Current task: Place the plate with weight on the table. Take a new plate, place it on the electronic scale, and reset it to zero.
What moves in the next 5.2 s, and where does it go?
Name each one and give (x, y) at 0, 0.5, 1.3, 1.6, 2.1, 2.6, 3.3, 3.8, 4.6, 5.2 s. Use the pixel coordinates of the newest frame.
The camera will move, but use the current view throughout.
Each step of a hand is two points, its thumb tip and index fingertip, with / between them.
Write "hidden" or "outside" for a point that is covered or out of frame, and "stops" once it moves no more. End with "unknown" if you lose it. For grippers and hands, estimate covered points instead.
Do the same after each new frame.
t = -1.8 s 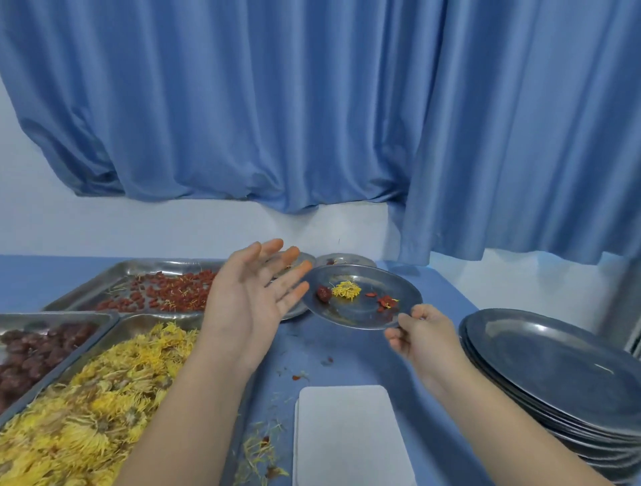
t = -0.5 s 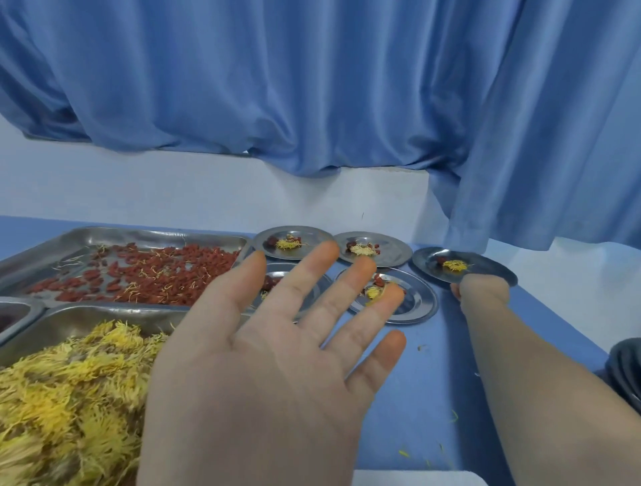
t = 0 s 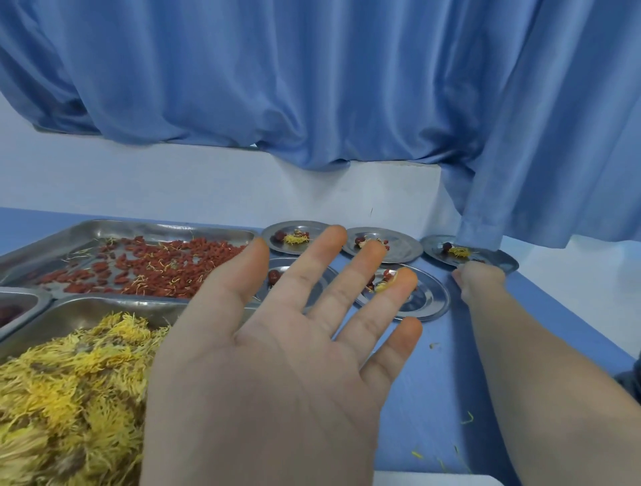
steel plate with tea ingredients: (469, 255) (482, 262) stops
plain steel plate: outside outside outside outside outside outside (451, 465) outside outside outside
left hand: (262, 238)/(364, 215) (323, 230)/(421, 206) outside unknown
right hand: (454, 278)/(455, 272) (454, 262)/(451, 252) outside outside outside unknown

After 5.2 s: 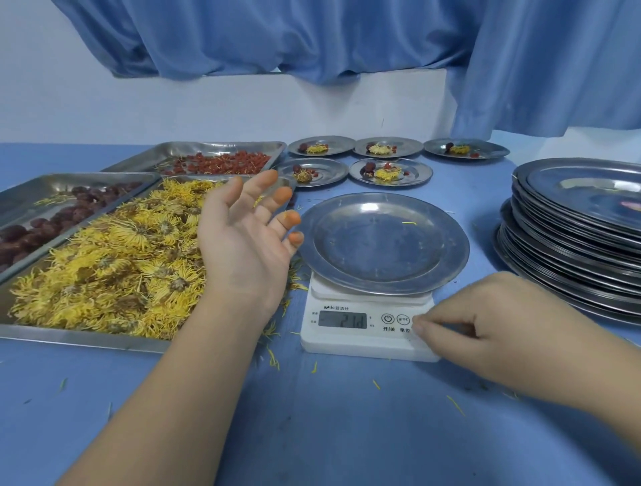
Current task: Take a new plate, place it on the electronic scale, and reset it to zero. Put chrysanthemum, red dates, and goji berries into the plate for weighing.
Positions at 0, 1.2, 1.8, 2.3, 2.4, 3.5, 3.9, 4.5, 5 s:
yellow-brown dried chrysanthemum: hidden hidden hidden (223, 177) (221, 170) (374, 232) stops
left hand: (246, 182)/(283, 177) (314, 194)/(318, 183) (221, 187)/(245, 181) (216, 175)/(226, 170) (212, 166)/(223, 159) (356, 221)/(381, 212) (280, 215)/(305, 211) (57, 165)/(70, 177) (54, 230)/(82, 227)
right hand: (415, 325)/(454, 331) (398, 238)/(449, 269) (407, 228)/(453, 262) (413, 224)/(462, 260) (415, 223)/(463, 260) (423, 218)/(478, 257) (387, 246)/(437, 297) (220, 264)/(215, 261) (213, 266)/(210, 274)

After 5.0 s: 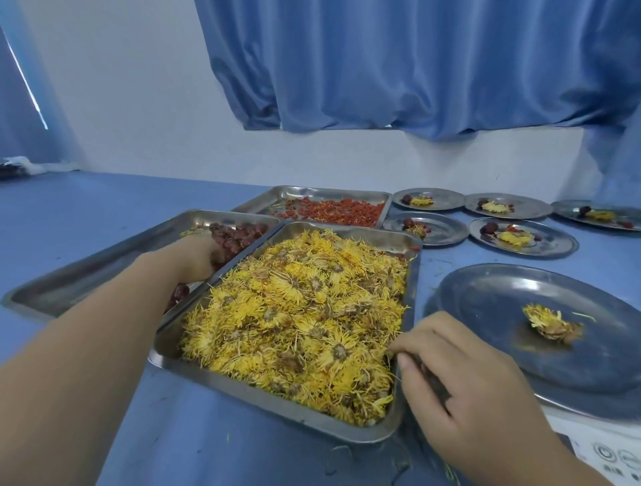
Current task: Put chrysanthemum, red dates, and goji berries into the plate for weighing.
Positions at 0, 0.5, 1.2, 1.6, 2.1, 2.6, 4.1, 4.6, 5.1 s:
pinch of goji berries: hidden hidden hidden hidden hidden hidden (487, 242) (503, 309) (503, 309)
left hand: (203, 265)/(220, 263) (283, 219)/(290, 215) (520, 285)/(513, 264) (391, 202)/(391, 197) (353, 206)/(352, 212) (359, 225)/(367, 235) (493, 240)/(505, 235) (527, 276)/(555, 284) (514, 288)/(538, 283)
right hand: (403, 351)/(387, 353) (525, 288)/(514, 289) outside/(640, 248) (600, 163)/(584, 175) (530, 200)/(523, 214) (541, 200)/(531, 213) (606, 162)/(597, 172) outside outside

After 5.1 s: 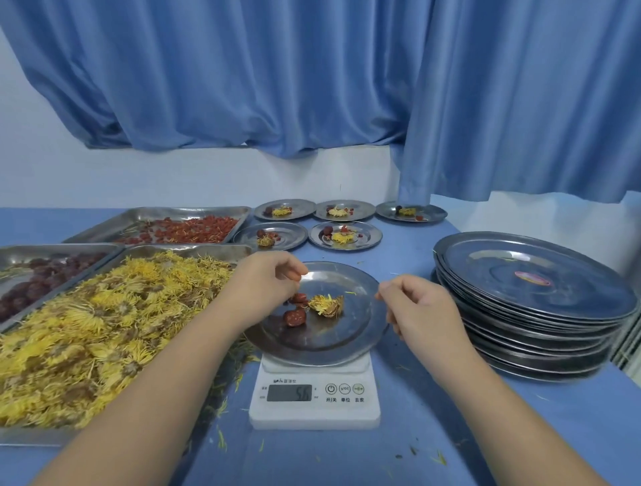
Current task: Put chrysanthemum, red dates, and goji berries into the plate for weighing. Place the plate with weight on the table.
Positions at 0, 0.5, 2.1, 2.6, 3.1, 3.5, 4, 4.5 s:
plain steel plate: (316, 313) (316, 313) hidden (412, 236) (405, 239) stops
steel plate with red sticker: (534, 275) (534, 275) (534, 275) (534, 275) (534, 275) (534, 275) (534, 275) (518, 261)
yellow-brown dried chrysanthemum: (327, 306) (327, 306) hidden (413, 237) (419, 239) stops
dried red date: (294, 318) (294, 318) hidden (401, 236) (407, 237) stops
left hand: (295, 281)/(308, 275) (243, 247)/(256, 241) (201, 234)/(239, 225) (212, 232)/(244, 226) (226, 233)/(248, 234) (253, 239)/(274, 243) (268, 246)/(289, 250) (268, 245)/(289, 250)
right hand: (381, 283)/(381, 305) (387, 289)/(395, 319) unknown

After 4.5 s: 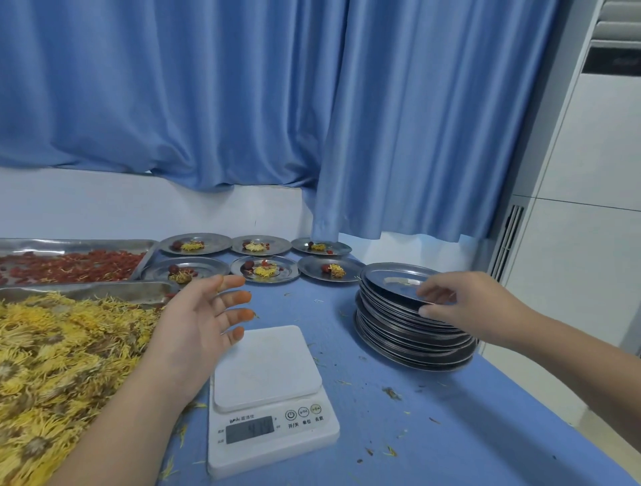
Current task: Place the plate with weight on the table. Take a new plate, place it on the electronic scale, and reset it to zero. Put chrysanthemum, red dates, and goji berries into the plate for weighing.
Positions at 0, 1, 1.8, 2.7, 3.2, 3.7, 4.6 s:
steel plate with red sticker: (416, 284) (284, 328) (266, 344) stops
left hand: (223, 276)/(245, 281) (165, 272)/(176, 266) (169, 271)/(180, 267) (189, 274)/(203, 271) (229, 286)/(240, 282) (146, 252)/(156, 250) (31, 288)/(29, 292)
right hand: (418, 311)/(417, 298) (325, 351)/(329, 360) (324, 389)/(332, 396) (319, 409)/(333, 424) (314, 325)/(328, 351) (312, 327)/(327, 348) (300, 337)/(313, 356)

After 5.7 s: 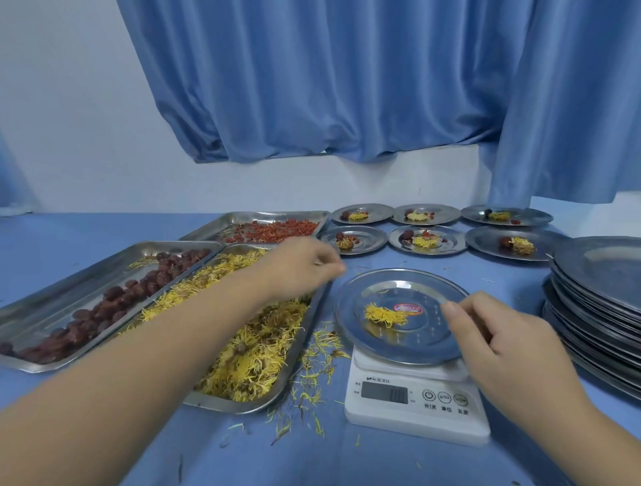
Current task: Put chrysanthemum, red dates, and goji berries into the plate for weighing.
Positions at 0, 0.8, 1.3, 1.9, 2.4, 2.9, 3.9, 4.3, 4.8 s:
round yellow dried chrysanthemum: hidden hidden (239, 254) (361, 261) (388, 324) (388, 324) (388, 324) (388, 324) hidden
left hand: (346, 265)/(345, 267) (247, 230)/(252, 228) (241, 234)/(252, 240) (366, 247)/(377, 245) (399, 267)/(399, 272) (326, 297)/(330, 287) (318, 317)/(316, 321) (251, 276)/(254, 284) (142, 234)/(147, 246)
right hand: (450, 311)/(458, 337) (441, 313)/(452, 338) (451, 311)/(457, 338) (469, 297)/(480, 330) (463, 299)/(483, 338) (464, 297)/(485, 337) (454, 322)/(468, 346) (435, 326)/(462, 362) (292, 322)/(321, 352)

